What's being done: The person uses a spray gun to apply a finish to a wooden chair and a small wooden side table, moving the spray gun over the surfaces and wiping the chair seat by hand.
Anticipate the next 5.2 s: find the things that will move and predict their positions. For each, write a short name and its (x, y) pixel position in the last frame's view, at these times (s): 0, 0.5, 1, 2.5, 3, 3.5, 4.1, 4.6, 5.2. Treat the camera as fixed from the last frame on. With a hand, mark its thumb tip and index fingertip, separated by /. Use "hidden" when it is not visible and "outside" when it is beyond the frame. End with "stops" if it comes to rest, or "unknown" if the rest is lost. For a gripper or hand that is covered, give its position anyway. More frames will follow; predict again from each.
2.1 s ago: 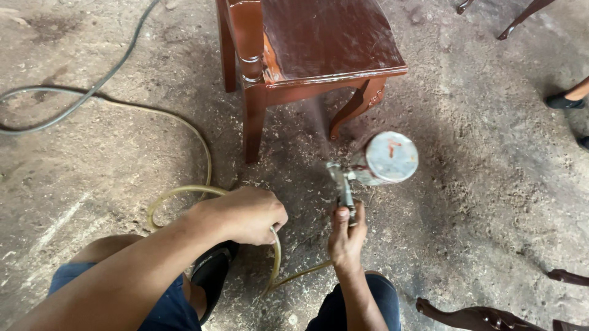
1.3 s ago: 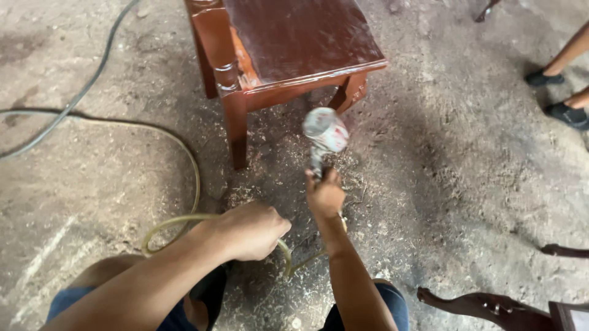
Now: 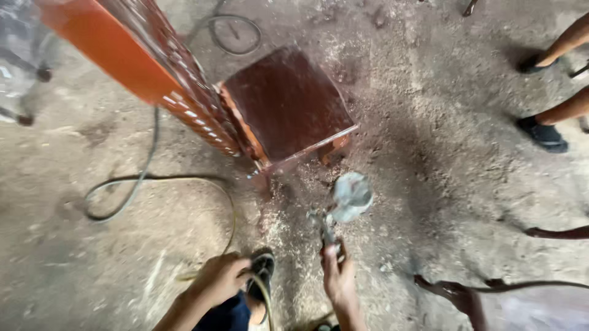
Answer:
metal spray gun with paint cup: (342, 208) (318, 241) (40, 239) (320, 120) hidden hidden outside outside (37, 32)
long yellow air hose: (260, 283) outside outside (56, 305) outside outside outside outside outside
left hand: (248, 278)/(250, 268) outside outside (24, 313)/(41, 298) outside outside outside outside outside
right hand: (333, 246)/(327, 250) outside/(302, 302) outside (279, 261)/(299, 216) unknown

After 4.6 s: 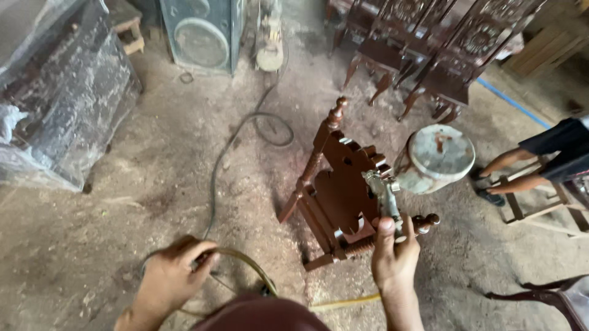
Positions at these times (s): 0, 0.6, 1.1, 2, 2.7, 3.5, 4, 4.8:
metal spray gun with paint cup: (416, 175) (323, 201) (344, 207) (374, 155) (354, 147) (265, 137) (262, 135) (277, 134)
long yellow air hose: (235, 255) (255, 226) (241, 205) (251, 179) (247, 147) (243, 129) stops
left hand: (214, 258)/(211, 250) (244, 223)/(244, 217) (232, 202)/(237, 195) (240, 174)/(244, 167) (242, 144)/(246, 140) (245, 124)/(250, 123) stops
right hand: (385, 221)/(383, 217) (310, 230)/(324, 217) (314, 231)/(323, 228) (329, 186)/(336, 191) (293, 155)/(309, 170) (219, 116)/(242, 146) (215, 112)/(238, 147) (221, 116)/(247, 149)

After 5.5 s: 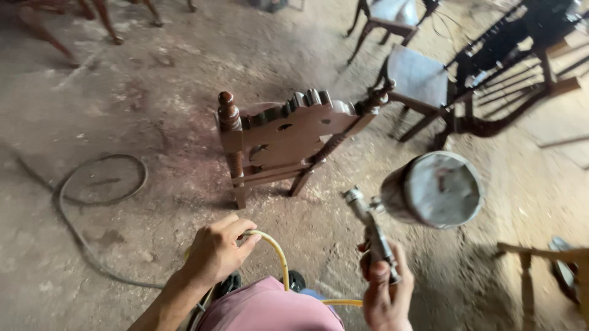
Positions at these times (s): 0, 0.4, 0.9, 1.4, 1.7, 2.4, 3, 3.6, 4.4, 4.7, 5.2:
metal spray gun with paint cup: (403, 200) (348, 181) (376, 179) (338, 188) (353, 211) (369, 219) (408, 205) (419, 188) (430, 78) (427, 56) (369, 59)
long yellow air hose: (271, 240) (268, 246) (271, 245) (275, 243) (280, 247) (292, 245) (293, 247) (295, 245) (313, 244) (311, 242) (302, 246)
left hand: (260, 238)/(255, 231) (254, 246)/(248, 241) (258, 246)/(250, 241) (263, 244)/(255, 236) (268, 246)/(260, 240) (281, 244)/(275, 238) (279, 242)/(272, 237) (282, 242)/(275, 236) (294, 246)/(287, 239) (298, 246)/(290, 239) (291, 252)/(283, 248)
right hand: (384, 264)/(372, 242) (347, 238)/(339, 225) (364, 235)/(351, 222) (340, 240)/(333, 224) (352, 259)/(342, 240) (367, 265)/(357, 246) (395, 253)/(380, 238) (407, 241)/(386, 233) (452, 119)/(419, 140) (446, 95)/(417, 118) (393, 109)/(369, 130)

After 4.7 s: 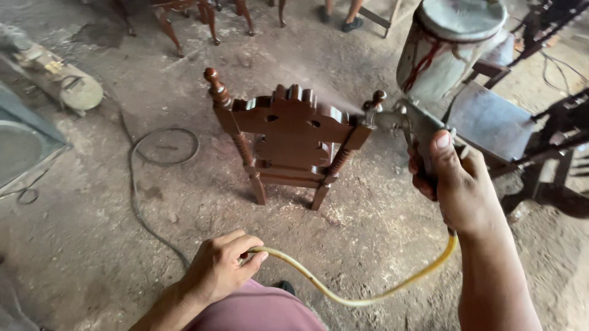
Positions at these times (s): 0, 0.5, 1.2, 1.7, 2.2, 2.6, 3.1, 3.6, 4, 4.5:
metal spray gun with paint cup: (431, 83) (357, 77) (357, 205) (324, 260) (327, 282) (354, 290) (399, 305) outside outside (353, 267)
long yellow air hose: (280, 256) (272, 256) (214, 272) (181, 265) (211, 274) (313, 264) stops
glossy reddish-brown carved wooden chair: (293, 145) (293, 145) (293, 145) (293, 145) (293, 145) (293, 145) (311, 152) (312, 148) (295, 139) (275, 132)
left hand: (264, 256)/(260, 246) (258, 259)/(253, 252) (199, 272)/(195, 266) (167, 260)/(164, 253) (217, 253)/(222, 232) (238, 224)/(249, 202) (282, 158)/(287, 147) (277, 168)/(275, 152) (248, 131)/(250, 125) (219, 108)/(228, 102)
right hand: (444, 130)/(415, 153) (372, 135)/(355, 155) (332, 255)/(337, 231) (282, 290)/(300, 274) (280, 316)/(304, 299) (299, 320)/(324, 303) outside/(366, 324) outside outside (328, 301)/(348, 281)

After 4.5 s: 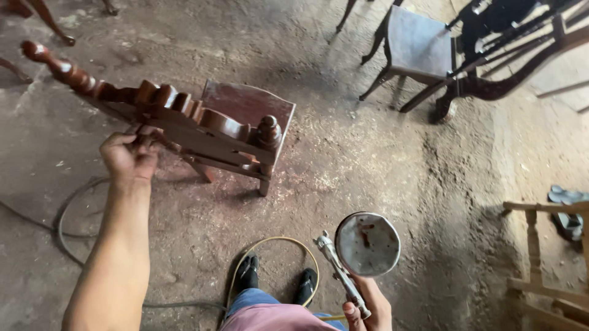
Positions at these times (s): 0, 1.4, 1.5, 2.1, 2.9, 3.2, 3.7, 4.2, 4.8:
metal spray gun with paint cup: (353, 256) (316, 234) (329, 233) (410, 96) (321, 124) (305, 135) (321, 111) (308, 174) (314, 250)
long yellow air hose: (291, 240) (291, 240) (291, 240) (350, 229) (335, 234) (336, 232) (339, 225) (355, 212) (349, 306)
glossy reddish-brown carved wooden chair: (210, 138) (198, 174) stops
left hand: (128, 135)/(137, 123) outside outside (361, 249)/(354, 248) (330, 248)/(325, 252) (333, 244)/(332, 252) (335, 238)/(330, 241) (343, 231)/(341, 216) (346, 229)/(346, 249)
right hand: (347, 302)/(352, 269) (333, 276)/(325, 258) (352, 285)/(339, 261) (462, 145)/(386, 157) (362, 145)/(337, 145) (343, 151)/(321, 149) (362, 133)/(337, 136) (333, 183)/(323, 178) (353, 250)/(331, 232)

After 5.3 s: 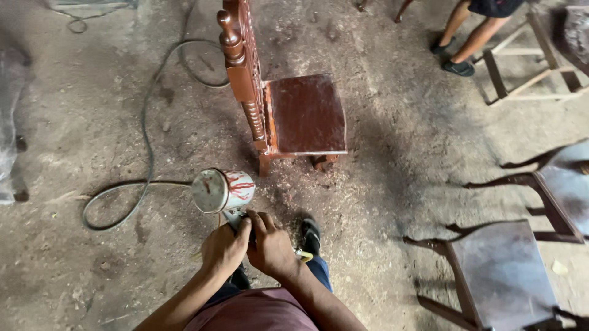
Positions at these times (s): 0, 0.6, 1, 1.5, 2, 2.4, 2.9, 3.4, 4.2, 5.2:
metal spray gun with paint cup: (228, 198) (323, 184) (300, 207) (295, 213) (323, 273) (338, 208) (319, 176) (329, 179) (330, 172) (331, 168)
long yellow air hose: (197, 255) (278, 286) (276, 286) (274, 293) (233, 315) (303, 279) (264, 228) (274, 234) (280, 234) (280, 239)
left hand: (246, 219)/(240, 237) (265, 280)/(258, 276) (266, 289)/(263, 287) (269, 298)/(267, 294) (277, 310)/(277, 308) (287, 276)/(288, 276) (288, 220)/(291, 209) (299, 229)/(301, 232) (304, 231)/(306, 232) (304, 233)/(306, 234)
right hand: (249, 237)/(252, 208) (315, 215)/(313, 206) (294, 230)/(299, 217) (289, 233)/(296, 222) (310, 261)/(309, 253) (339, 232)/(333, 227) (321, 200)/(318, 192) (329, 202)/(321, 194) (335, 190)/(326, 188) (336, 188)/(328, 184)

